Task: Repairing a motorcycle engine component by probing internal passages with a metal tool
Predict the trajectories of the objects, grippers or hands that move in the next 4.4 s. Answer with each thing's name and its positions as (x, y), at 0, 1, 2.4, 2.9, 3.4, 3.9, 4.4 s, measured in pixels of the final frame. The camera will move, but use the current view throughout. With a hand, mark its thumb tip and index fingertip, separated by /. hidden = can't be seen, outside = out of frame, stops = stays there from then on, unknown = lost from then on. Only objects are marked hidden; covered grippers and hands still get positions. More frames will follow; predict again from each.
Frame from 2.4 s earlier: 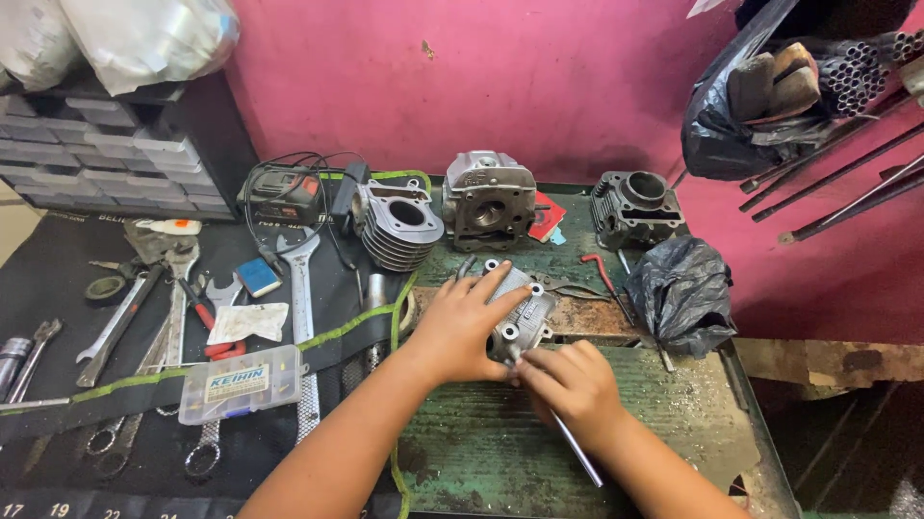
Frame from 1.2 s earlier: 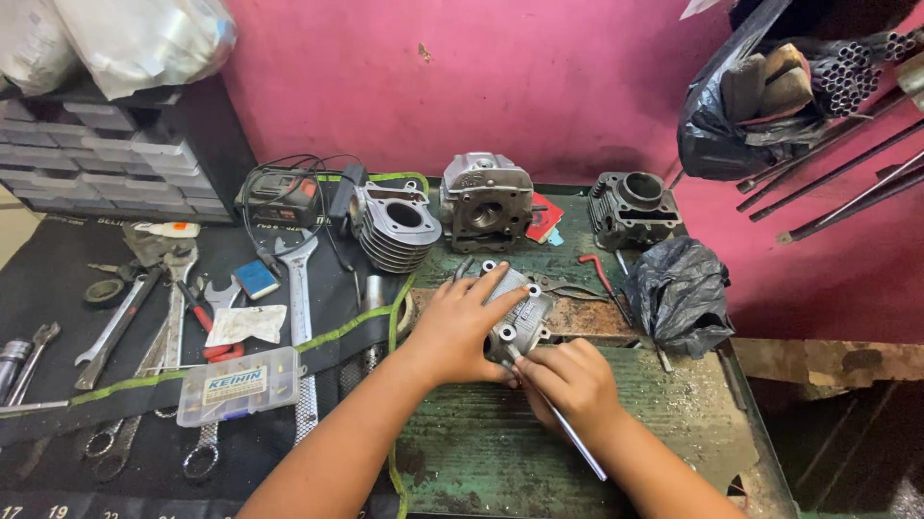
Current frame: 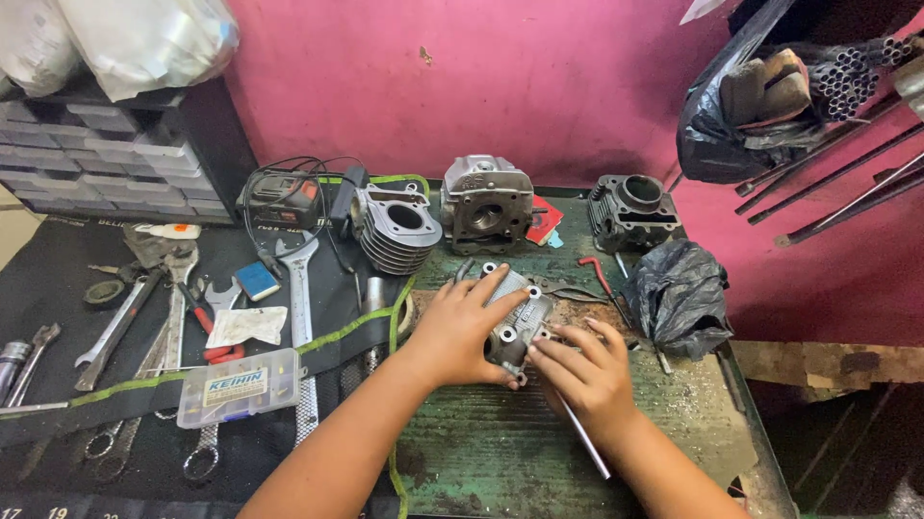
thin metal scraper tool: (569, 412) (555, 424) (557, 421) (555, 424) (558, 415) stops
left hand: (512, 390)/(524, 294) (497, 375)/(523, 294) (501, 374)/(522, 295) (498, 375)/(523, 294) (505, 383)/(523, 295) stops
right hand: (539, 369)/(530, 355) (523, 385)/(516, 375) (520, 383)/(518, 368) (518, 386)/(516, 375) (524, 380)/(521, 362) (528, 381)/(523, 368) (518, 377)/(520, 376)

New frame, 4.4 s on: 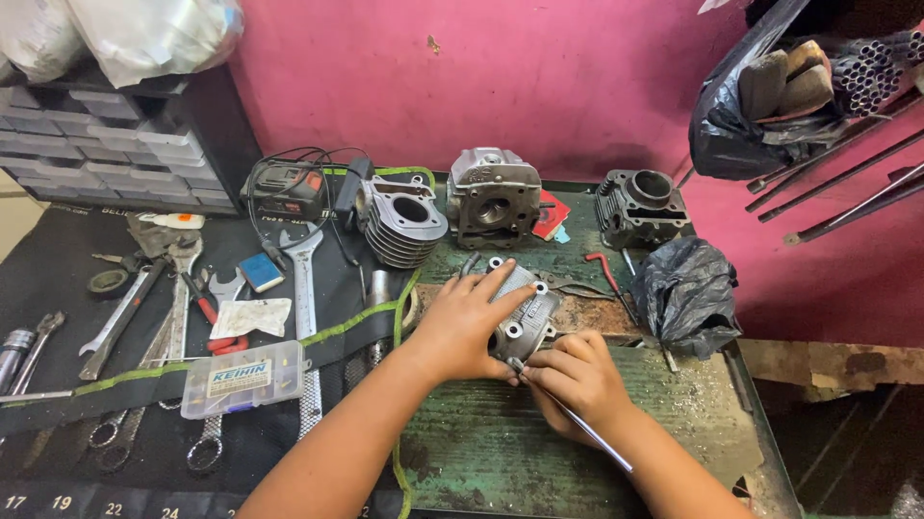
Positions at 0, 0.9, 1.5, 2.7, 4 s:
thin metal scraper tool: (572, 415) (578, 404) (584, 399) (580, 387) (573, 395)

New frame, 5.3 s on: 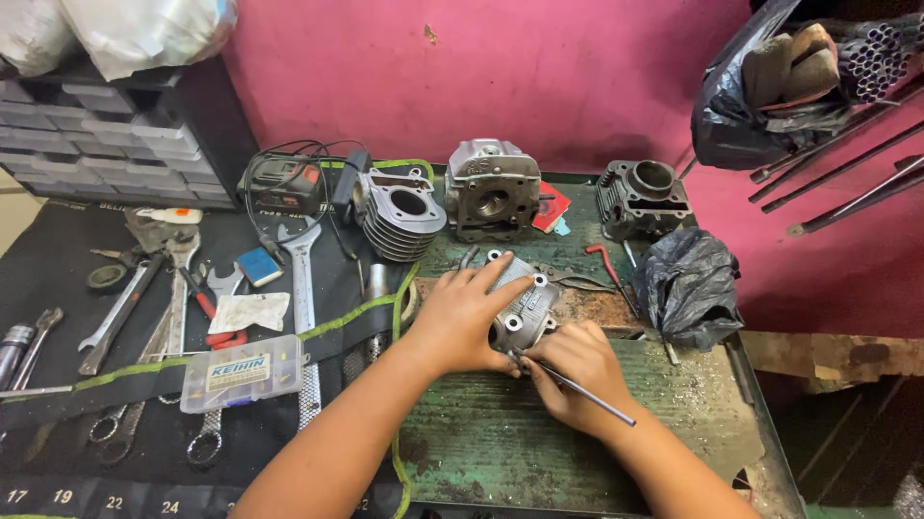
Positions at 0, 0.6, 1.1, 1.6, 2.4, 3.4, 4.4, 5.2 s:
thin metal scraper tool: (573, 386) (583, 370) (601, 363) (594, 362) (580, 371) (583, 358) (585, 367) (617, 367)
left hand: (512, 372)/(528, 281) (516, 376)/(528, 280) (513, 374)/(528, 276) (512, 376)/(526, 279) (512, 375)/(527, 279) (510, 373)/(528, 278) (512, 374)/(526, 277) (532, 370)/(520, 265)
right hand: (525, 361)/(529, 362) (527, 360)/(533, 362) (539, 345)/(539, 352) (532, 351)/(532, 352) (525, 356)/(529, 361) (527, 350)/(530, 358) (529, 348)/(530, 352) (548, 339)/(543, 333)

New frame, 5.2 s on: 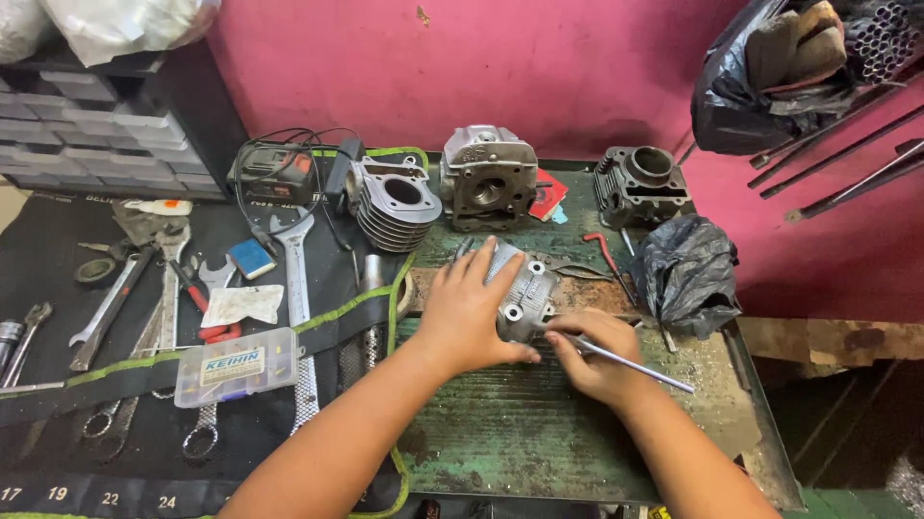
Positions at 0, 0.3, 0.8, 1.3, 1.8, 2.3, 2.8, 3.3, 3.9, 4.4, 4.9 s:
right hand: (548, 331)/(543, 325) (555, 328)/(551, 327) (551, 336)/(546, 330) (555, 326)/(552, 325) (559, 322)/(554, 323) (564, 317)/(558, 319) (560, 323)/(555, 327) (551, 334)/(547, 334) (547, 333)/(542, 331) (544, 321)/(540, 317) (532, 336)/(531, 347)

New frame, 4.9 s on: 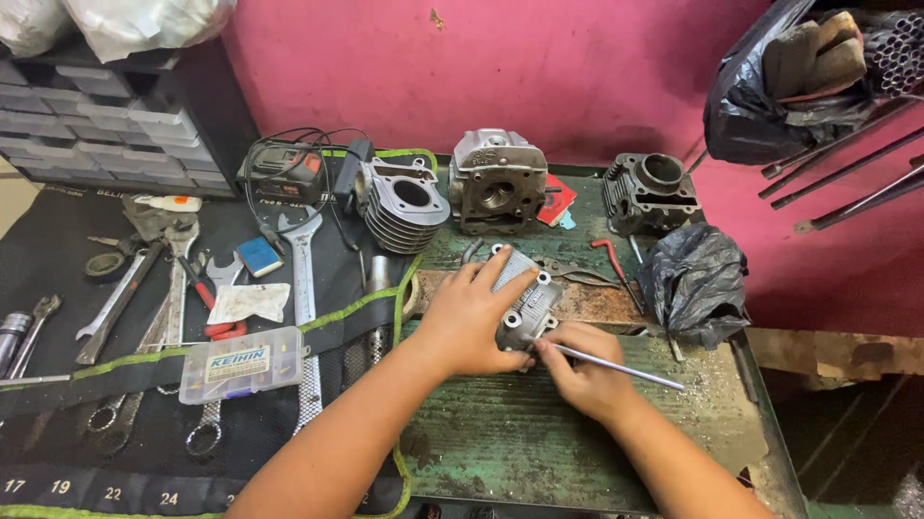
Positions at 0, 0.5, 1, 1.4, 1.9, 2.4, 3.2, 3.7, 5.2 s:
right hand: (537, 340)/(536, 351) (548, 331)/(546, 346) (546, 337)/(546, 354) (551, 335)/(549, 350) (554, 329)/(549, 340) (544, 330)/(541, 340) (551, 328)/(546, 346) (547, 333)/(544, 352) (551, 340)/(552, 332)

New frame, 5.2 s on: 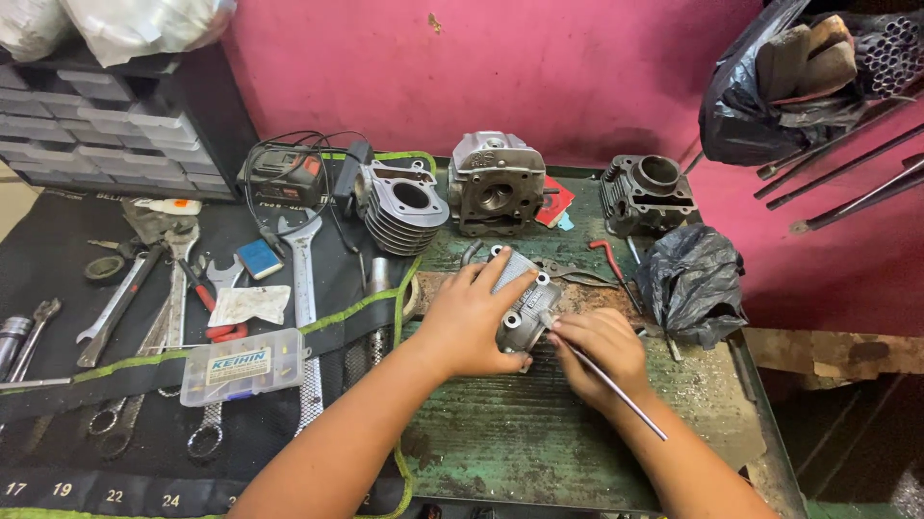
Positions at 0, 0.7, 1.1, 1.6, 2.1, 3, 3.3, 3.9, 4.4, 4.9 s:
thin metal scraper tool: (606, 381) (584, 401) (591, 395) (584, 402) (596, 391) (594, 405) (595, 406) (598, 396) (579, 400) (571, 404)
right hand: (550, 339)/(551, 331) (535, 357)/(533, 355) (543, 349)/(538, 345) (535, 357)/(533, 354) (545, 347)/(543, 342) (543, 364)/(542, 358) (543, 366)/(540, 360) (552, 353)/(548, 342) (534, 364)/(532, 348) (527, 361)/(522, 354)

